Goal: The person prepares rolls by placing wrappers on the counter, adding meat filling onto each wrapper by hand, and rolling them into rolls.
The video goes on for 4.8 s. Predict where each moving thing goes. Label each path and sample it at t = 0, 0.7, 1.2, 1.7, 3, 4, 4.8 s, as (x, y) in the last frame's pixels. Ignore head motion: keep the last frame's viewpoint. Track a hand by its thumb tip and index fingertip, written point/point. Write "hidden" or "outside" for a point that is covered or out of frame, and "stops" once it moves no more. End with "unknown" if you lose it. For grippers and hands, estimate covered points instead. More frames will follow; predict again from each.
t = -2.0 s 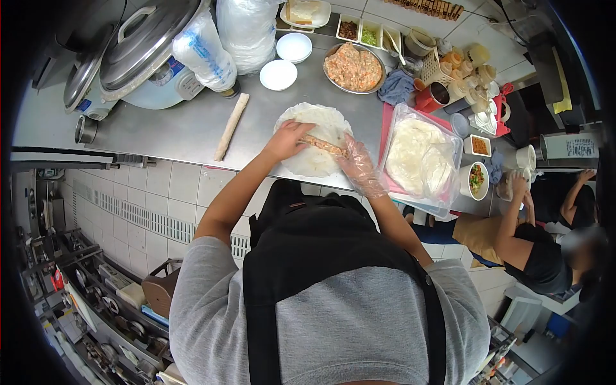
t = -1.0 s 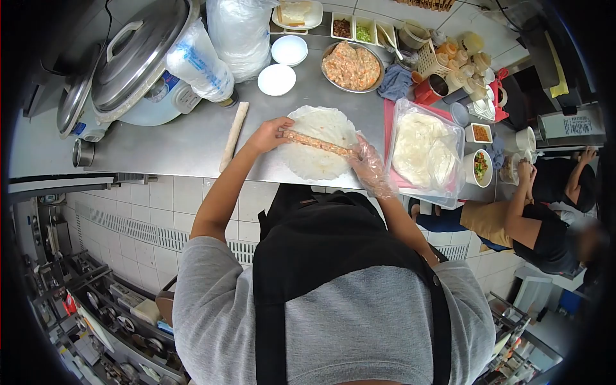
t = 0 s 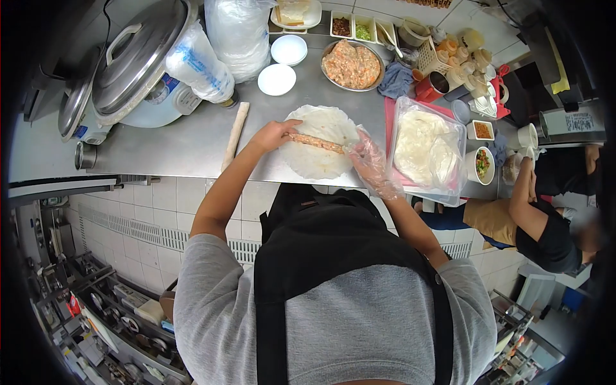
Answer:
spring roll wrapper with meat filling: (319, 142) (319, 140) (327, 126) (321, 133) (314, 132) (319, 141) (326, 144)
left hand: (290, 142)/(299, 125) (295, 168)/(305, 161) (313, 113)/(321, 103) (312, 144)/(320, 118) (344, 166)/(346, 153) (299, 149)/(301, 138) (322, 141)/(319, 138)
right hand: (352, 154)/(359, 131) (338, 170)/(328, 153) (353, 129)/(357, 108) (333, 147)/(338, 122) (338, 106)/(327, 112) (336, 108)/(331, 115) (335, 123)/(335, 124)

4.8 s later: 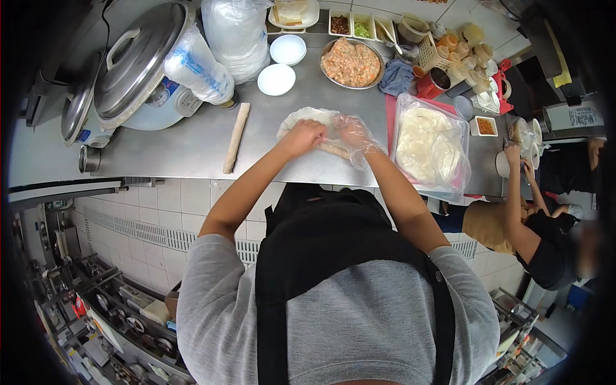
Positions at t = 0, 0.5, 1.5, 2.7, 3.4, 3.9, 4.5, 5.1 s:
spring roll wrapper with meat filling: (327, 142) (314, 145) (316, 145) (316, 145) (315, 144) (320, 145) stops
left hand: (323, 140)/(320, 137) (310, 183)/(310, 176) (305, 149)/(308, 140) (306, 151)/(317, 128) (331, 159)/(341, 133) (296, 147)/(308, 121) (291, 156)/(297, 138) (306, 139)/(311, 135)
right hand: (336, 121)/(335, 122) (331, 122)/(334, 123) (320, 167)/(322, 143) (330, 159)/(333, 126) (345, 165)/(353, 127) (312, 152)/(311, 126) (348, 164)/(351, 141) (343, 163)/(352, 137)

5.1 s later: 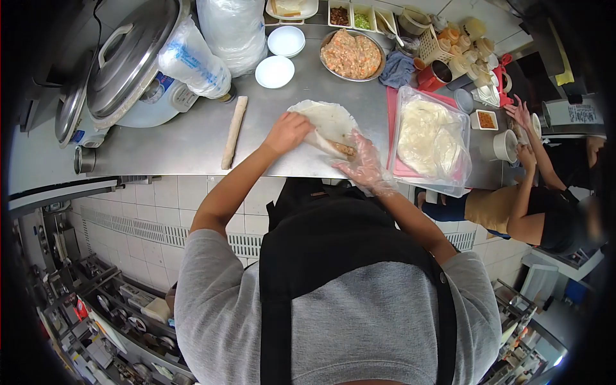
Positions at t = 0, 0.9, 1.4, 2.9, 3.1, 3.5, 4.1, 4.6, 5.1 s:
spring roll wrapper with meat filling: (323, 137) (316, 128) (320, 132) (315, 134) (318, 131) (321, 133) (323, 128) (324, 130) (315, 126)
left hand: (307, 133)/(311, 129) (297, 137)/(305, 106) (298, 137)/(304, 112) (304, 145)/(303, 134) (304, 144)/(302, 133) (304, 136)/(298, 129) (310, 133)/(309, 124) (309, 131)/(309, 126) (300, 79)/(286, 76)
right hand: (345, 157)/(354, 131) (324, 141)/(327, 115) (344, 140)/(344, 120) (319, 116)/(326, 105) (306, 141)/(306, 123) (343, 148)/(345, 141) (341, 136)/(344, 130) stops

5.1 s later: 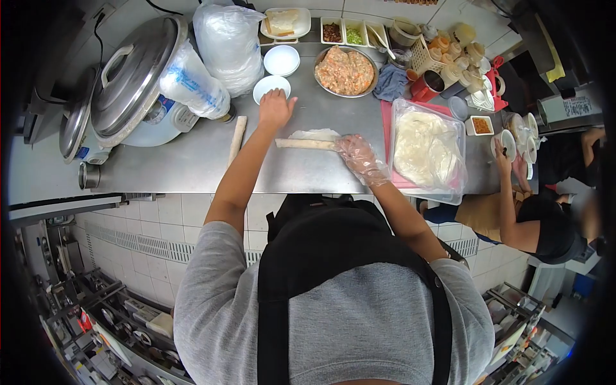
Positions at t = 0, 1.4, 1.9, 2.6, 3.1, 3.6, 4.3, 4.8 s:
spring roll wrapper with meat filling: (313, 143) (323, 145) (316, 139) (318, 128) (325, 127) (312, 126) (320, 135) (331, 151)
left hand: (296, 98)/(283, 95) (321, 141)/(302, 131) (309, 144)/(305, 136) (317, 135)/(318, 125) (319, 128)/(313, 115) (349, 133)/(342, 127) (359, 125)/(357, 117) (313, 120)/(309, 124)
right hand: (338, 148)/(338, 142) (340, 155)/(340, 143) (333, 136)/(334, 134) (330, 133)/(331, 129) (353, 128)/(354, 119) (353, 122)/(351, 123) (351, 118)/(351, 110) (351, 135)/(353, 123)

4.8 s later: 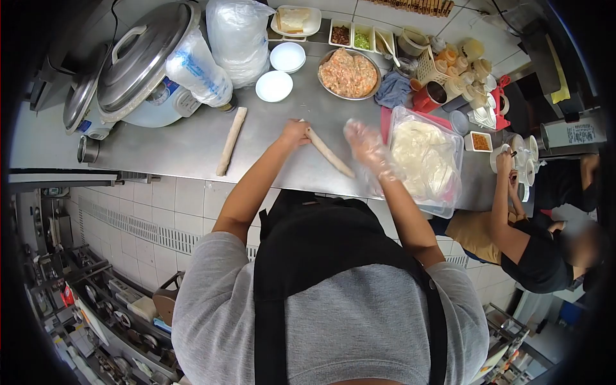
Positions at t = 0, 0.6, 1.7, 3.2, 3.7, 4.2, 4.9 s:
spring roll wrapper with meat filling: (326, 151) (325, 146) (324, 150) (329, 153) (326, 140) (321, 140) (286, 151)
left hand: (311, 119)/(307, 122) (301, 135)/(306, 126) (301, 140)/(305, 129) (332, 170)/(330, 157) (353, 165)/(353, 159) (357, 150)/(354, 145) (267, 147)/(263, 144)
right hand: (346, 136)/(350, 125) (348, 170)/(349, 166) (345, 174)/(344, 172) (352, 173)/(354, 166) (360, 168)/(358, 163) (356, 152)/(354, 141) (311, 156)/(304, 144)

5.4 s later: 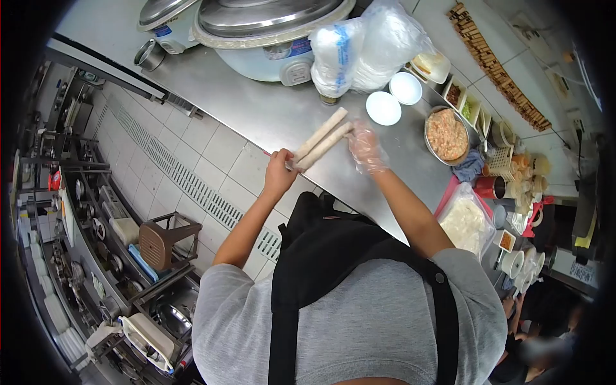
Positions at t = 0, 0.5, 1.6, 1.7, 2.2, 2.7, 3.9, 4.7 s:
clear plastic covering of wrapper stack: (468, 224) (468, 224) (468, 224) (468, 224) (466, 237) (464, 240) (460, 242) (467, 242)
left hand: (302, 172)/(292, 158) (302, 172)/(297, 150) (331, 179)/(344, 149) (370, 184)/(381, 165) (461, 265)/(466, 262) (463, 260)/(464, 254) (469, 252)/(466, 246) (474, 260)/(475, 253)
right hand: (349, 130)/(348, 119) (337, 127)/(346, 122) (386, 183)/(392, 164) (412, 204)/(416, 189) (448, 309)/(444, 306) (446, 312)/(443, 310) (470, 266)/(467, 266) (473, 260)/(469, 257)

